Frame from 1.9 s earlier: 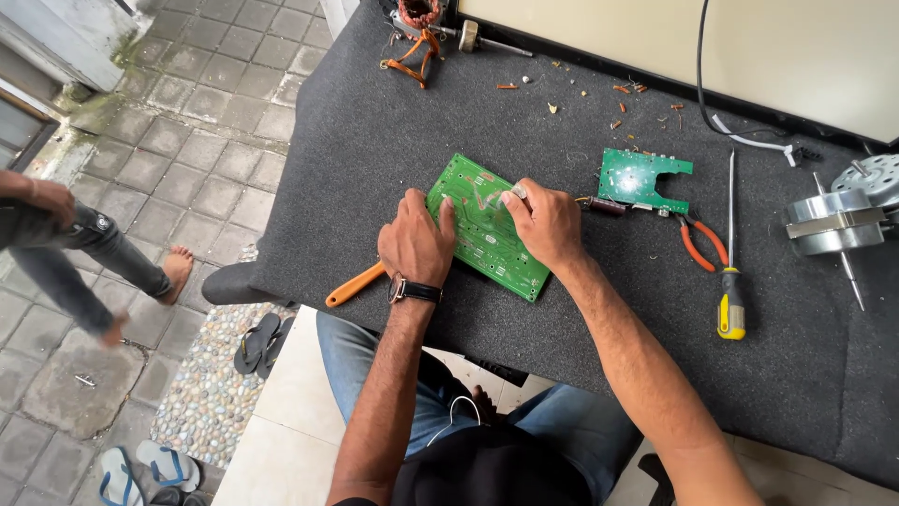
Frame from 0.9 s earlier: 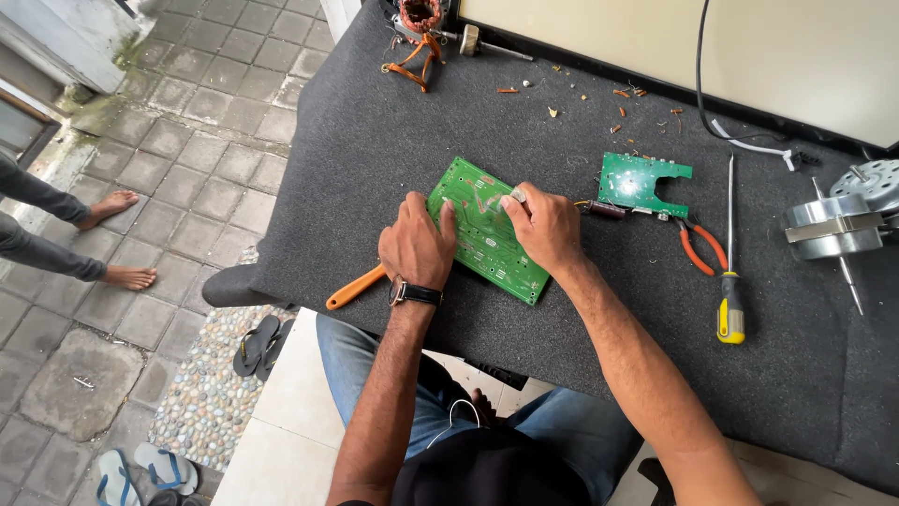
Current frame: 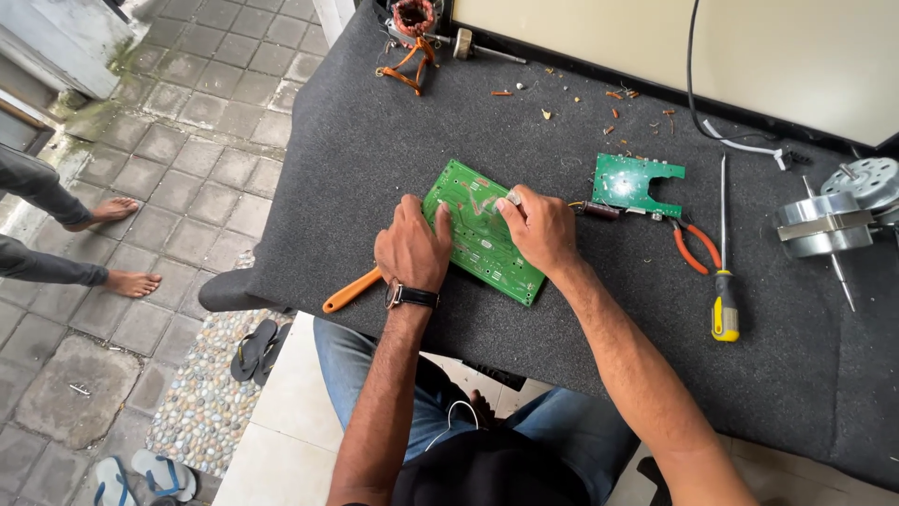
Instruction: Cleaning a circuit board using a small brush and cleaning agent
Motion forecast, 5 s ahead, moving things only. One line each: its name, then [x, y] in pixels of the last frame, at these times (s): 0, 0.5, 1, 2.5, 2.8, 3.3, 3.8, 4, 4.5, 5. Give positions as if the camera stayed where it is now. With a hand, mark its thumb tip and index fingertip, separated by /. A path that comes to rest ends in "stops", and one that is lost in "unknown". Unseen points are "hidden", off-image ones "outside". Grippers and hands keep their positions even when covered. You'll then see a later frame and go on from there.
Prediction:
orange-handled brush: [371, 278] [371, 278] [371, 278] [423, 219] [457, 235] [455, 247] [449, 225] [447, 179] [423, 248] [412, 213]
small white cleaning applicator: [511, 200] [511, 201] [510, 200] [543, 188] [545, 189] [545, 187] [542, 186] [546, 185] [534, 192] [518, 195]
left hand: [445, 206]/[420, 211] [445, 206]/[420, 211] [445, 207]/[420, 211] [451, 218]/[442, 207] [494, 236]/[485, 234] [487, 245]/[472, 246] [480, 228]/[474, 225] [478, 179]/[472, 173] [453, 240]/[447, 227] [451, 207]/[426, 188]
right hand: [502, 201]/[516, 213] [502, 201]/[515, 212] [502, 202]/[514, 212] [527, 186]/[527, 202] [529, 186]/[529, 202] [528, 185]/[528, 201] [525, 186]/[527, 201] [530, 185]/[530, 201] [515, 191]/[517, 197] [505, 199]/[510, 203]

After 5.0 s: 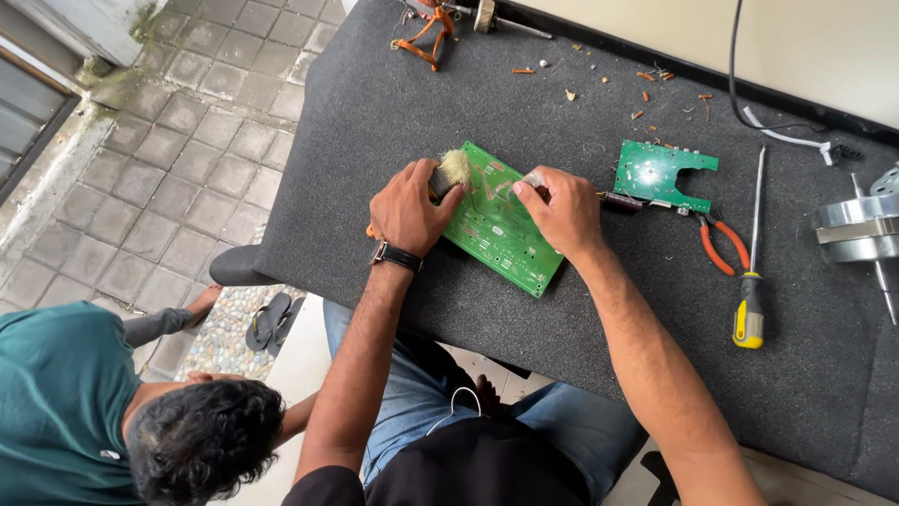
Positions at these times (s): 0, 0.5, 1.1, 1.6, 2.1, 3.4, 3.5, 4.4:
orange-handled brush: [421, 195] [424, 195] [423, 196] [422, 195] [422, 194] [437, 162] [445, 162] [446, 165]
small white cleaning applicator: [534, 181] [530, 184] [530, 187] [530, 191] [531, 195] [556, 191] [554, 191] [537, 201]
left hand: [462, 191]/[437, 169] [463, 191]/[438, 173] [465, 191]/[437, 173] [462, 193]/[437, 174] [463, 192]/[437, 173] [475, 170]/[456, 145] [486, 171]/[464, 147] [484, 171]/[464, 148]
right hand: [520, 185]/[524, 189] [518, 187]/[522, 192] [516, 190]/[523, 195] [517, 192]/[520, 196] [518, 197]/[520, 200] [540, 193]/[542, 208] [540, 192]/[540, 200] [524, 203]/[537, 218]

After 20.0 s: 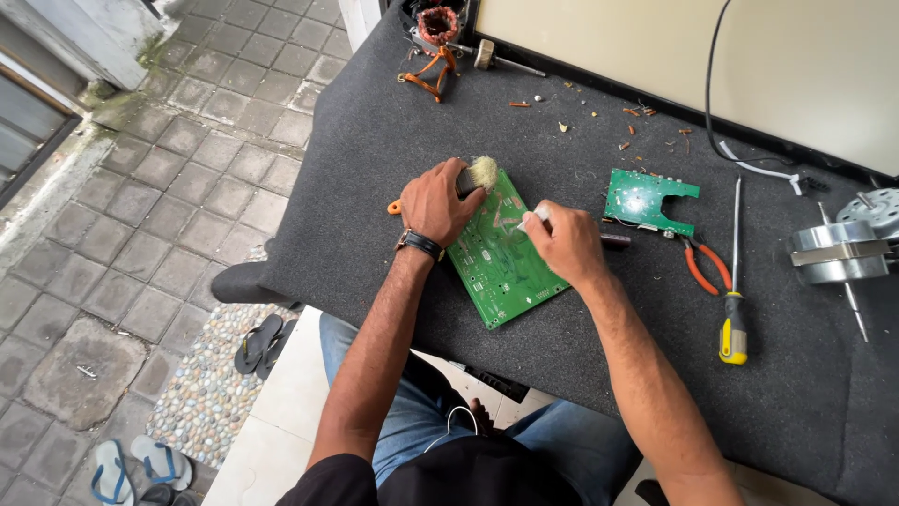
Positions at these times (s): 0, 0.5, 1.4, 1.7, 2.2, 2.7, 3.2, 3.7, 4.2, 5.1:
orange-handled brush: [445, 188] [445, 188] [445, 188] [445, 188] [462, 194] [465, 222] [438, 177] stops
left hand: [485, 193]/[464, 171] [486, 193]/[465, 171] [485, 194]/[465, 172] [483, 193]/[463, 169] [497, 206]/[497, 183] [495, 239]/[494, 226] [473, 169]/[460, 160] stops
right hand: [527, 215]/[541, 230] [527, 217]/[539, 234] [527, 214]/[539, 235] [532, 207]/[537, 229] [530, 223]/[550, 241] [521, 235]/[548, 248] [534, 211]/[541, 235] [523, 219]/[538, 235] stops

